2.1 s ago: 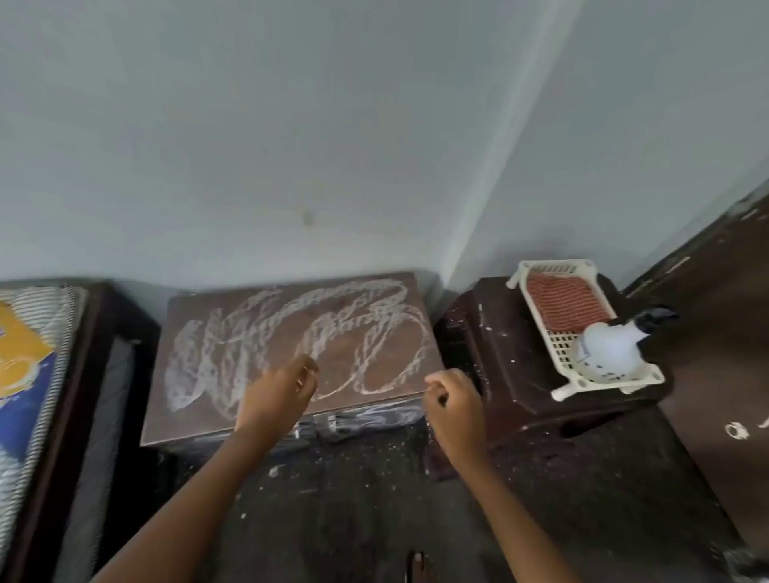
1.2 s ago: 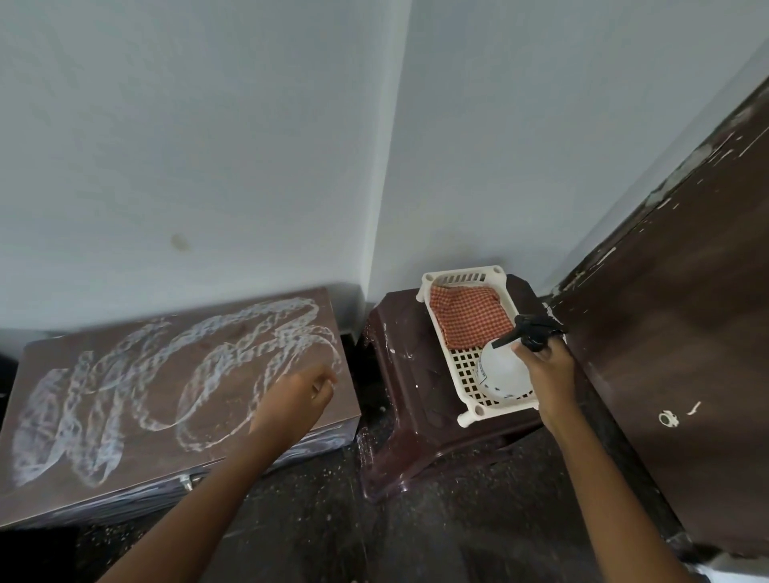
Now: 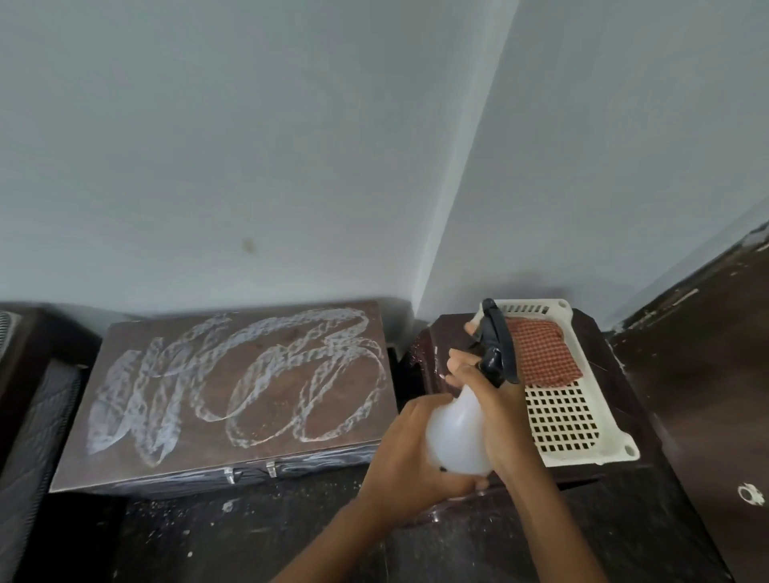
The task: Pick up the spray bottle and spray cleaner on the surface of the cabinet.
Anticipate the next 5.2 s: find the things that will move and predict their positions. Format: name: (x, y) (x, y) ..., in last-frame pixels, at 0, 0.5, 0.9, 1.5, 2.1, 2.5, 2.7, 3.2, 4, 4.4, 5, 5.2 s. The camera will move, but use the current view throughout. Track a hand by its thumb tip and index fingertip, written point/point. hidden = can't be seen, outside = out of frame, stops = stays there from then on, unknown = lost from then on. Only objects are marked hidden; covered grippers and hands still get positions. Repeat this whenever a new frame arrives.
white spray bottle with black trigger: (465, 421) (301, 428) (215, 448) (169, 462) (200, 500) (289, 518) (326, 521) (354, 481) (335, 471) (244, 563) hidden hidden
left hand: (490, 482)/(459, 397) (304, 468)/(292, 406) (211, 475)/(209, 435) (170, 471)/(159, 442) (200, 500)/(195, 509) (287, 528)/(291, 517) (325, 535)/(321, 516) (359, 504)/(353, 478) (340, 502)/(326, 451) outside/(238, 534) unknown
right hand: (446, 361)/(464, 334) (288, 370)/(291, 366) (212, 391)/(201, 395) (140, 407)/(133, 417) (148, 461)/(153, 474) (264, 457)/(255, 470) (311, 453)/(304, 461) (348, 412)/(341, 421) (327, 403)/(319, 413) (227, 484)/(225, 495) unknown

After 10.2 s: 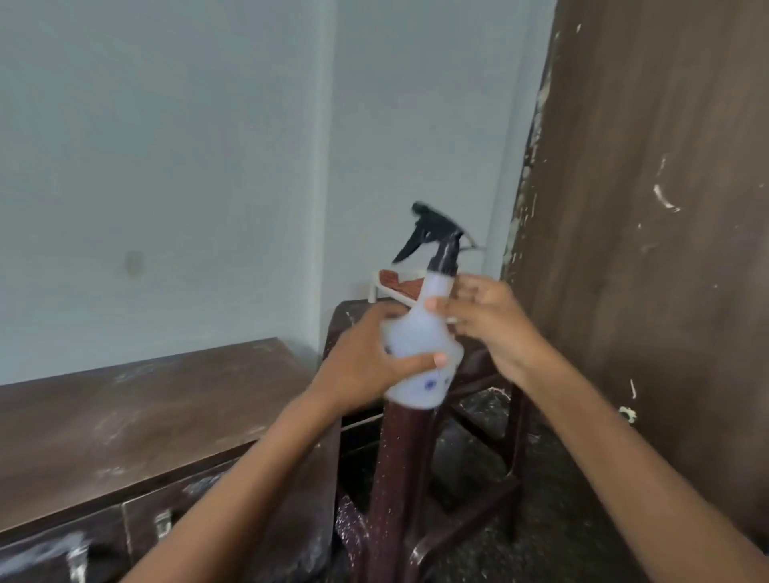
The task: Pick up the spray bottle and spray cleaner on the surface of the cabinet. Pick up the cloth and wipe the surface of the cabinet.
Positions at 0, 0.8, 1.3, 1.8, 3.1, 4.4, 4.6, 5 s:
white spray bottle with black trigger: (424, 337) (461, 291) (463, 313) (463, 313) (463, 313) hidden hidden hidden
red checkered cloth: (402, 285) (402, 285) (402, 285) (421, 286) (158, 327) (290, 431) (297, 402) (265, 414)
left hand: (448, 360)/(413, 310) (418, 258)/(420, 257) (422, 251)/(426, 251) (407, 247)/(411, 249) (124, 247)/(133, 267) outside outside outside
right hand: (425, 305)/(424, 288) (463, 263)/(460, 250) (478, 264)/(469, 259) (440, 255)/(440, 249) (166, 217)/(152, 267) (226, 416)/(238, 403) (240, 381)/(252, 354) (213, 411)/(206, 387)

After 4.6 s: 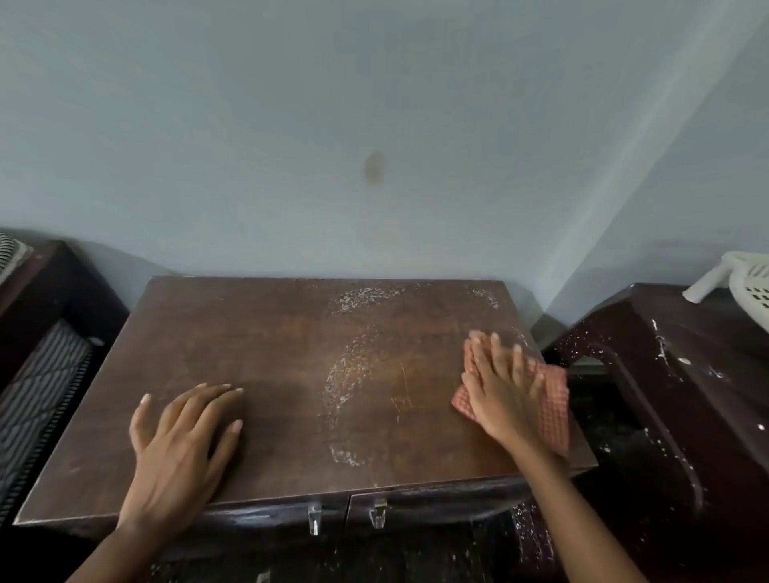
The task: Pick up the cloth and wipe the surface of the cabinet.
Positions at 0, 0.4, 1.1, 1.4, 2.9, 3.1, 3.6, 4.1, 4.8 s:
red checkered cloth: (517, 394) (488, 418) (454, 364) (515, 336) (382, 337) (440, 335) (349, 316) (460, 402) (342, 422)
left hand: (239, 416)/(241, 401) (243, 422)/(240, 394) (246, 428)/(251, 398) (246, 430)/(253, 397) (236, 436)/(251, 394) (237, 437)/(251, 395) (234, 432)/(250, 396) (233, 431)/(247, 389) (198, 412)/(213, 379)
right hand: (467, 363)/(486, 329) (450, 438)/(438, 382) (408, 382)/(399, 346) (473, 338)/(475, 304) (341, 360)/(327, 327) (400, 352)/(391, 322) (292, 337)/(290, 304) (413, 435)/(400, 382) (280, 472)/(261, 430)

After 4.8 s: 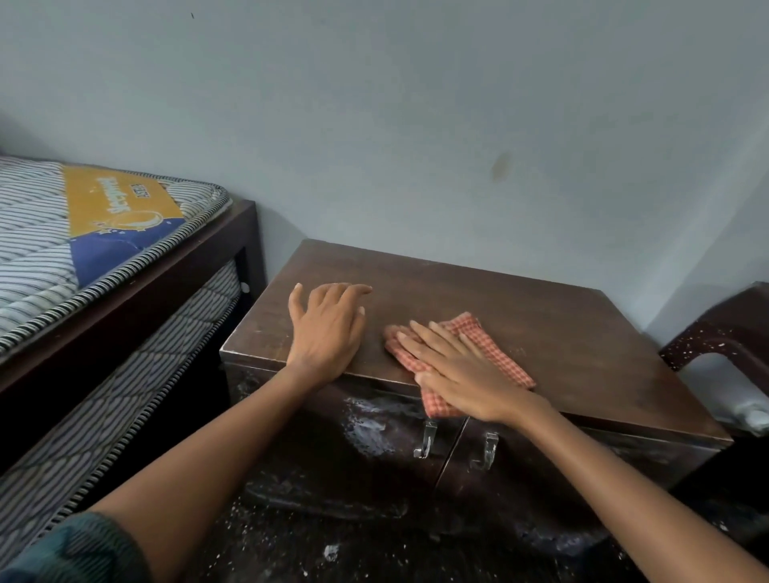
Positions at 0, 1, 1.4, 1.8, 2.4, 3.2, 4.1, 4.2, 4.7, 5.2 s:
red checkered cloth: (454, 364) (411, 346) (443, 326) (342, 336) (358, 311) (384, 309) (395, 284) (380, 272) (333, 304) (363, 261)
left hand: (357, 305)/(368, 286) (284, 288)/(287, 285) (265, 270)/(275, 274) (249, 264)/(264, 279) (223, 250)/(234, 256) (252, 271)/(258, 297) (264, 279)/(257, 291) (262, 281)/(256, 295) (263, 284)/(262, 293) (262, 285)/(264, 287)
right hand: (414, 368)/(403, 329) (374, 354)/(355, 317) (408, 321)/(395, 294) (301, 344)/(281, 310) (319, 305)/(307, 283) (350, 307)/(334, 283) (360, 280)/(353, 259) (340, 265)/(339, 248) (298, 310)/(283, 286) (327, 249)/(331, 236)

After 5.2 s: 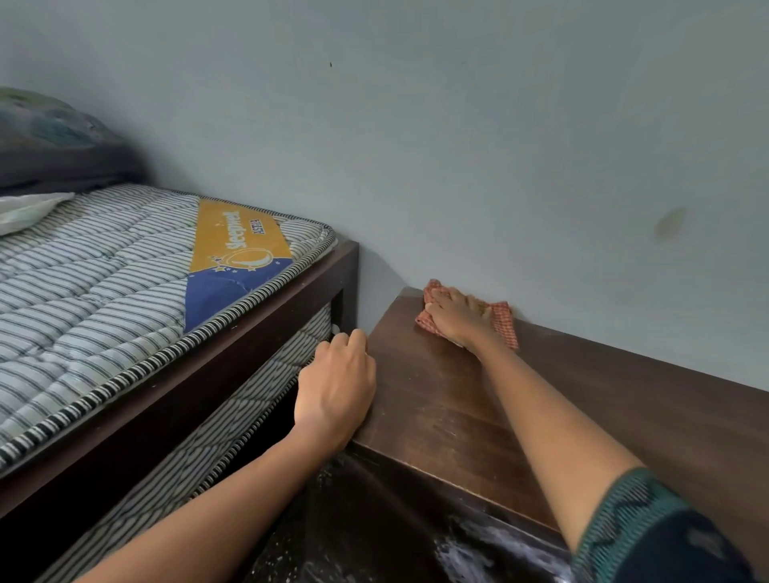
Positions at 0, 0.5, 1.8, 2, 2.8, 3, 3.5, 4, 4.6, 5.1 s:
red checkered cloth: (469, 320) (426, 352) (722, 422) (576, 391) (606, 493) outside outside outside (580, 359) (422, 393)
left hand: (360, 343)/(361, 344) (360, 345)/(361, 331) (365, 343)/(361, 345) (364, 340)/(361, 343) (424, 396)/(414, 368) (422, 399)/(411, 379) (421, 394)/(410, 382) (416, 390)/(413, 381) (417, 383)/(412, 363) (388, 366)/(397, 347)
right hand: (430, 302)/(434, 286) (379, 354)/(370, 324) (647, 385)/(656, 366) (512, 365)/(521, 339) (548, 479)/(527, 427) outside/(752, 488) outside outside (517, 343)/(528, 318) (347, 400)/(345, 365)

